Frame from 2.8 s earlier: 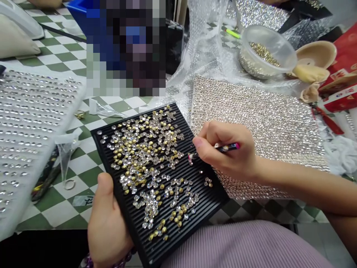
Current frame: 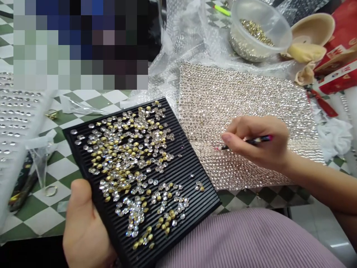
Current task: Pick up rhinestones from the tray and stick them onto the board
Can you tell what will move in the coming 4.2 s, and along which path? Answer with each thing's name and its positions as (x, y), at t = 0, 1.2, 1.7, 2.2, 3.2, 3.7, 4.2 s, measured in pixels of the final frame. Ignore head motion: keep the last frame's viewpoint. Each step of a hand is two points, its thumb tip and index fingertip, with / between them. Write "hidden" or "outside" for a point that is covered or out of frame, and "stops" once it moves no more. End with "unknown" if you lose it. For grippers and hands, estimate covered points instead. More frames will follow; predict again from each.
black ridged rhinestone tray: (144, 177) (146, 178) (139, 175) (133, 172) (133, 172) (136, 174) (142, 176)
black picker pen with pink ends: (245, 143) (221, 176) (257, 135) (231, 139) (237, 143) (238, 141) (221, 176)
left hand: (95, 175)/(128, 146) (91, 168)/(120, 150) unknown
right hand: (223, 138)/(244, 151) (198, 172)/(231, 183) (226, 125)/(257, 144) (210, 134)/(231, 146) (215, 136)/(238, 150) (217, 133)/(241, 150) (194, 172)/(233, 182)

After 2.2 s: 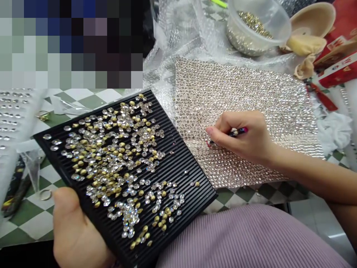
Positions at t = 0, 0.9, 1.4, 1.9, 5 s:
black ridged rhinestone tray: (129, 173) (130, 173) (132, 174) (139, 177) hidden
black picker pen with pink ends: (229, 136) (235, 140) (236, 138) (218, 175) (229, 138)
left hand: (76, 185)/(99, 151) (80, 182)/(78, 153) (76, 186)/(90, 150) (79, 183)/(106, 150) unknown
right hand: (208, 131)/(229, 143) (212, 133)/(236, 147) (214, 130)/(239, 147) (191, 171)/(231, 181) (209, 133)/(233, 145)

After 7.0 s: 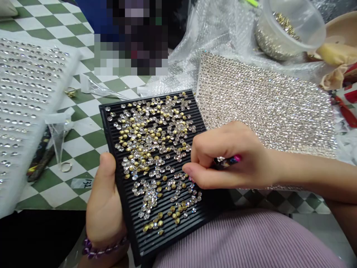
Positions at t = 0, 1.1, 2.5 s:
black picker pen with pink ends: (219, 165) (223, 169) (248, 190)
right hand: (186, 167)/(223, 177) (189, 168)/(225, 181) (210, 187)/(252, 204)

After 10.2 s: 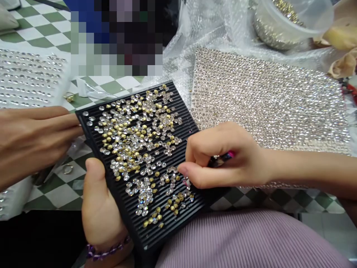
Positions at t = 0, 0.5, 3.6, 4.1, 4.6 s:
black ridged rhinestone tray: (153, 160) (155, 160) (129, 151) (140, 159) (144, 160)
black picker pen with pink ends: (213, 164) (209, 164) (227, 119) (218, 156) (211, 159)
left hand: (97, 153)/(126, 126) (96, 151)/(127, 129) (73, 166)/(62, 133) (79, 158)/(107, 120) (71, 163)/(113, 125)
right hand: (179, 170)/(218, 177) (177, 174)/(210, 179) (202, 126)/(226, 129) (184, 154)/(230, 165) (179, 158)/(219, 168)

